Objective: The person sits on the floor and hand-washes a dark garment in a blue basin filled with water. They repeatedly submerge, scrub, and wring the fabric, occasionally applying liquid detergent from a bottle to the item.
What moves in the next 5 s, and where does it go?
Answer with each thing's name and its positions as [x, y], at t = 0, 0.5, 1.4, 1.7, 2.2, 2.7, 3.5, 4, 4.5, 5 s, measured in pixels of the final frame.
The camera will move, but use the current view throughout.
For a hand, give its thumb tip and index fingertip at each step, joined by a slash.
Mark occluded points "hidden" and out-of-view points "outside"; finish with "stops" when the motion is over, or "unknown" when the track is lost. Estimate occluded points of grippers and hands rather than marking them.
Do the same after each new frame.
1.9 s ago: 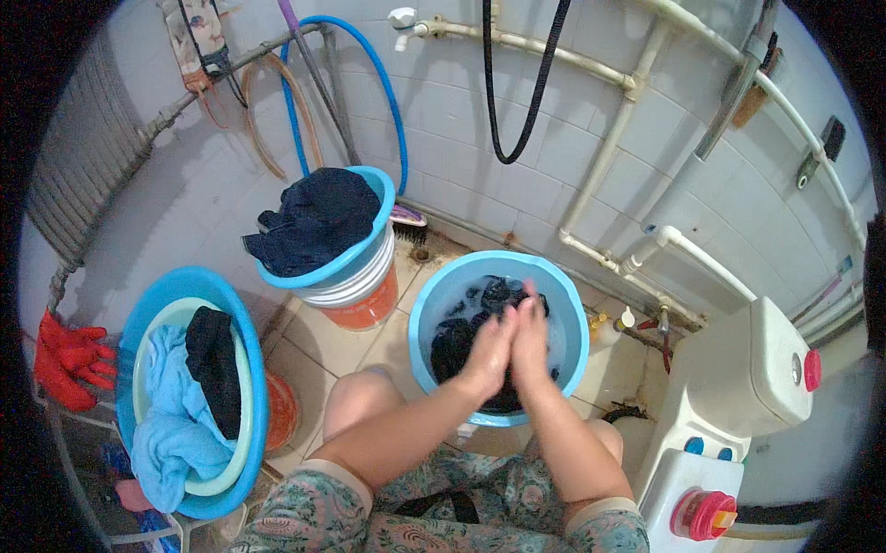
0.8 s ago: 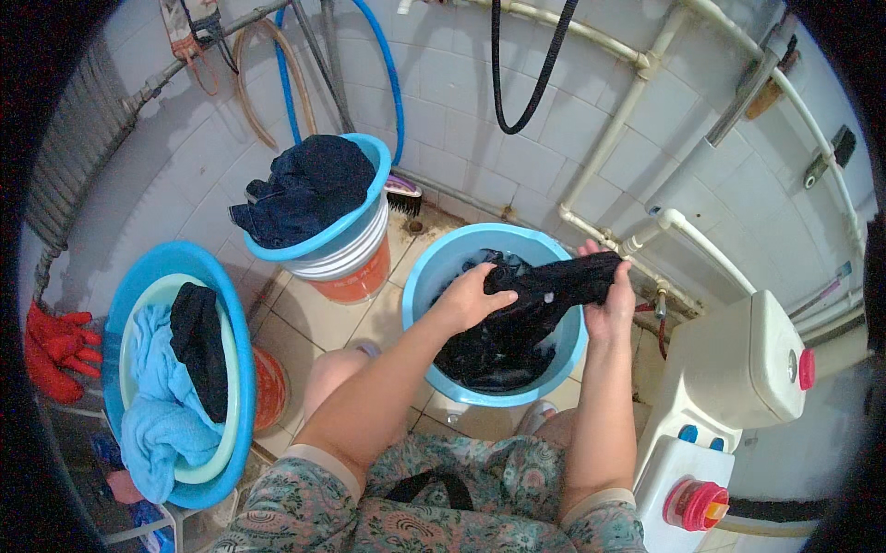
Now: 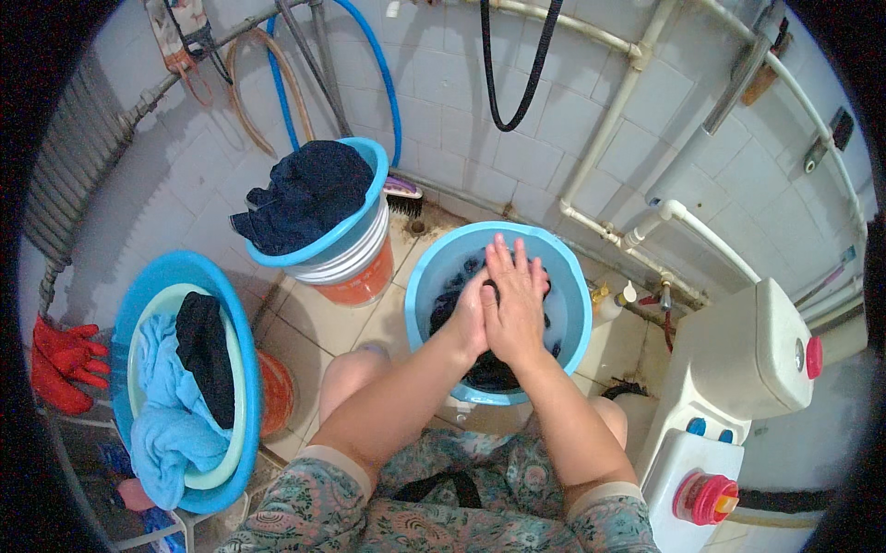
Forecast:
wet black garment: [487, 332] [492, 323] [504, 320] [521, 310] [497, 312] [492, 331] [509, 297] [525, 317] [524, 319] [515, 336]
left hand: [493, 259]/[523, 251] [482, 264]/[513, 248] [505, 257]/[508, 247] [513, 290]/[506, 276] [500, 260]/[522, 251] [506, 284]/[525, 278] [458, 232]/[468, 229] [510, 267]/[537, 263] [516, 269]/[540, 273] [513, 284]/[532, 286]
right hand: [483, 286]/[493, 245] [467, 300]/[472, 260] [516, 265]/[506, 267] [565, 254]/[559, 255] [489, 291]/[501, 254] [493, 291]/[504, 263] [580, 265]/[572, 266] [551, 265]/[546, 263] [582, 274]/[588, 272] [736, 440]/[742, 437]

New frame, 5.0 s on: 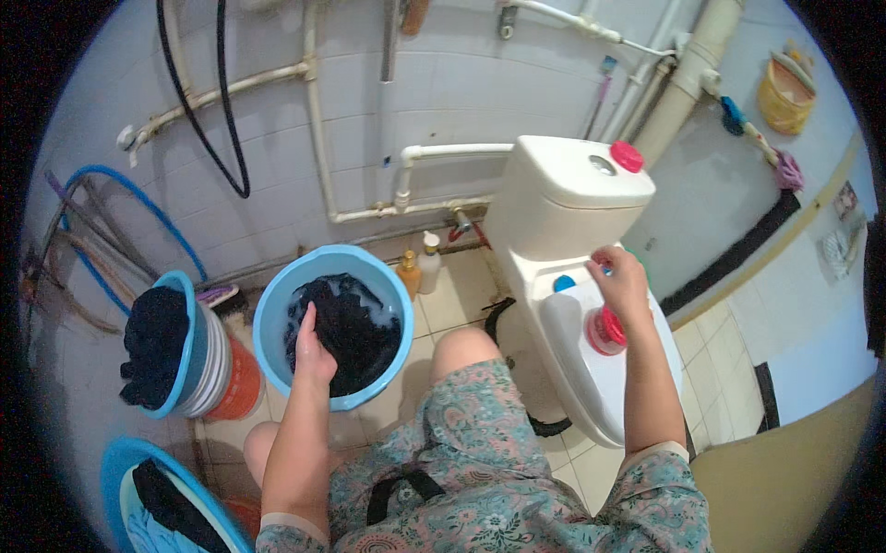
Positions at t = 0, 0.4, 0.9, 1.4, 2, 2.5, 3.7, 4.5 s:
wet black garment: [343, 336] [347, 339] [342, 338] [341, 339] [329, 333] [309, 314] [326, 350] [322, 353]
yellow soap bar: [632, 313] [633, 313] [635, 306] [667, 280] [324, 291] [320, 306] [283, 310] [298, 307]
left hand: [311, 301]/[329, 293] [310, 306]/[327, 300] [301, 308]/[321, 301] [296, 309]/[316, 302] [286, 304]/[309, 289] [289, 299]/[310, 287] [286, 324]/[307, 299] [290, 323]/[307, 302]
right hand: [590, 266]/[595, 259] [644, 326]/[630, 304] [636, 321]/[635, 295] [675, 287]/[684, 264] [351, 295]/[364, 271] [321, 327]/[338, 287] [292, 331]/[284, 288] [304, 326]/[302, 282]

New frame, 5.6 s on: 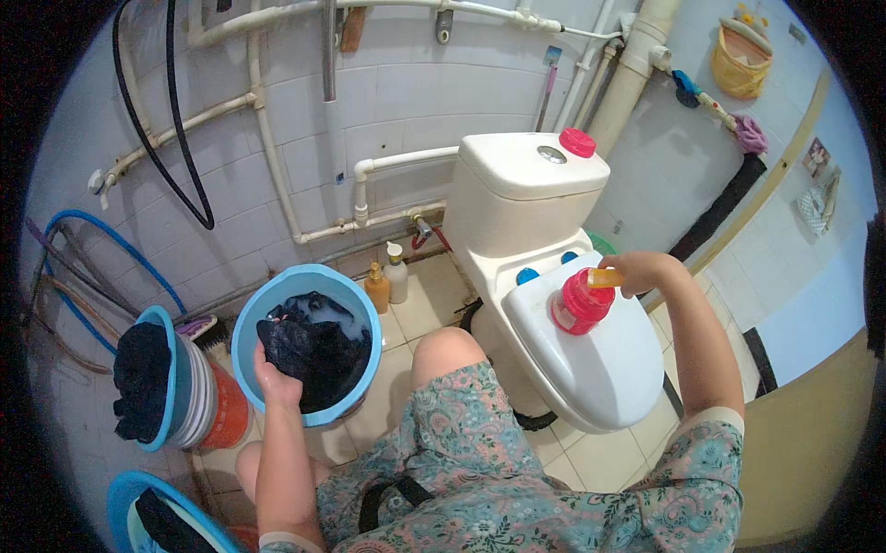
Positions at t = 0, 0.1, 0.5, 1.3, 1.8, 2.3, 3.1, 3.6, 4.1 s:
wet black garment: [307, 354] [307, 354] [304, 354] [284, 365] [281, 354] [276, 350] [297, 371] [308, 354] [309, 356]
left hand: [262, 337]/[278, 320] [261, 338]/[277, 320] [258, 336]/[273, 317] [248, 333]/[270, 331] [207, 328]/[232, 315] [205, 324]/[229, 312] [267, 327]/[279, 306] [289, 332]/[303, 315] [279, 339]/[294, 321]
right hand: [628, 296]/[602, 272] [627, 297]/[601, 276] [616, 295]/[604, 284] [298, 370]/[278, 332] [320, 340]/[322, 331] [311, 331]/[318, 322] [278, 337]/[259, 316] [289, 295]/[286, 275] [282, 314]/[277, 295]

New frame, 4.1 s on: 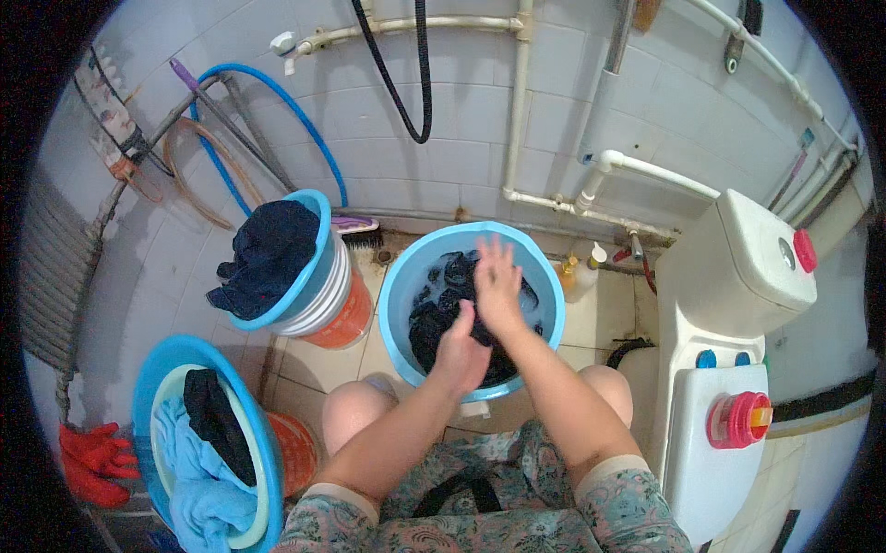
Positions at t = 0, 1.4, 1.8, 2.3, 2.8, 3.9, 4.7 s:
wet black garment: [478, 329] [466, 342] [474, 342] [468, 328] [474, 307] [475, 329] [472, 314]
left hand: [457, 299]/[480, 284] [447, 297]/[469, 278] [449, 297]/[472, 281] [428, 272]/[476, 263] [425, 262]/[447, 257] [452, 263]/[474, 265] [448, 275]/[456, 280]
right hand: [472, 271]/[473, 247] [451, 286]/[460, 259] [471, 268]/[478, 246] [459, 276]/[470, 256] [509, 246]/[488, 248] [462, 276]/[454, 262] [505, 253]/[503, 253]

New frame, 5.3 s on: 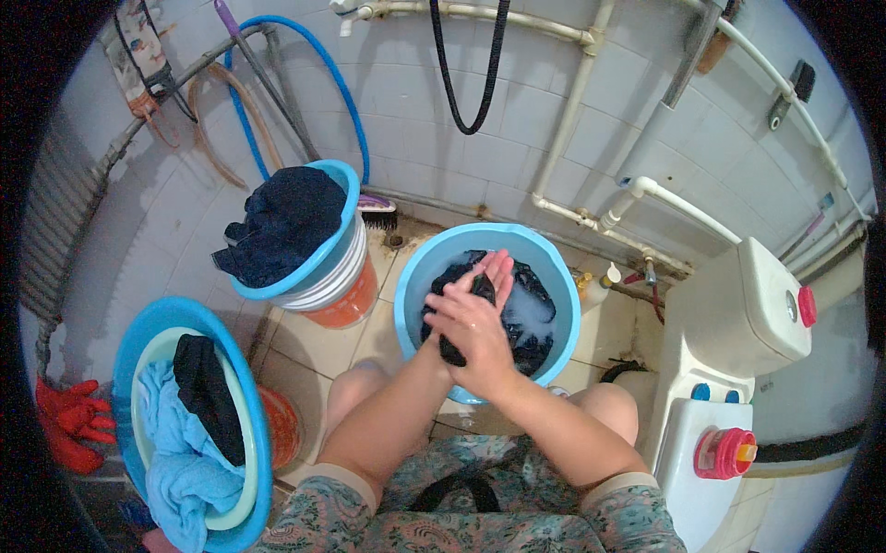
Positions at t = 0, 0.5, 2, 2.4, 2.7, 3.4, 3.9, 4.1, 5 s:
wet black garment: [471, 311] [485, 326] [474, 335] [488, 326] [466, 319] [454, 281] [468, 322] [468, 323] [480, 307]
left hand: [460, 266]/[500, 253] [499, 285]/[517, 274] [483, 283]/[496, 269] [496, 287]/[508, 291] [448, 298]/[438, 290] [411, 241]/[431, 225] [469, 248]/[496, 260] [472, 270]/[497, 270] [456, 249]/[460, 250]
right hand: [449, 342]/[440, 305] [510, 272]/[510, 252] [492, 289]/[491, 263] [521, 273]/[526, 250] [490, 335]/[505, 274] [508, 306]/[509, 285] [468, 347]/[468, 300] [469, 327]/[478, 292] [523, 300]/[510, 273]

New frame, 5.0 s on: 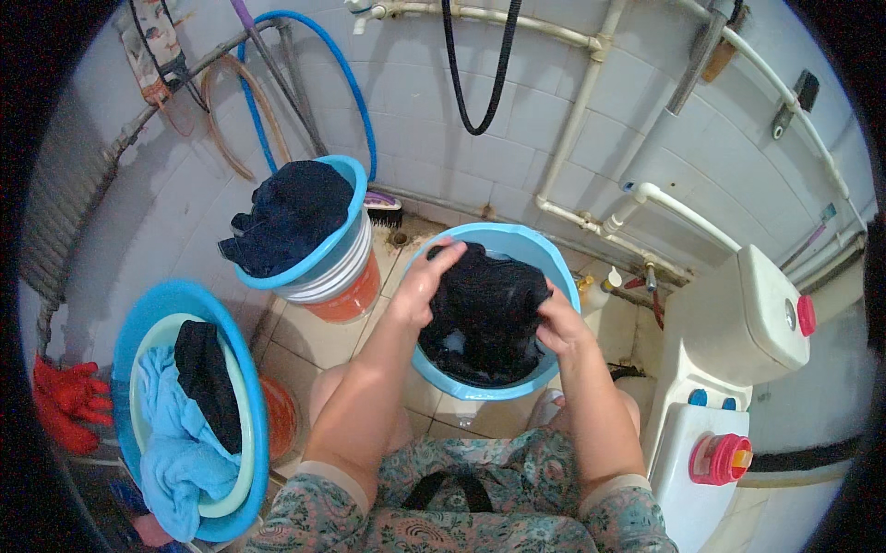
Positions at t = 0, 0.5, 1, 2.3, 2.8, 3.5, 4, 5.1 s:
wet black garment: [485, 304] [485, 312] [492, 321] [483, 324] [489, 324] [486, 352] [488, 330] [493, 348]
left hand: [463, 246]/[467, 248] [476, 271]/[486, 271] [481, 271]/[489, 273] [473, 280]/[486, 271] [495, 275]/[494, 283] [464, 267]/[459, 256] [469, 265]/[482, 272] [459, 273]/[458, 272]
right hand: [527, 299]/[515, 273] [480, 285]/[490, 265] [509, 267]/[506, 271] [486, 281]/[503, 289] [497, 341]/[501, 283] [496, 326]/[501, 310] [515, 308]/[489, 294] [513, 341]/[506, 339]

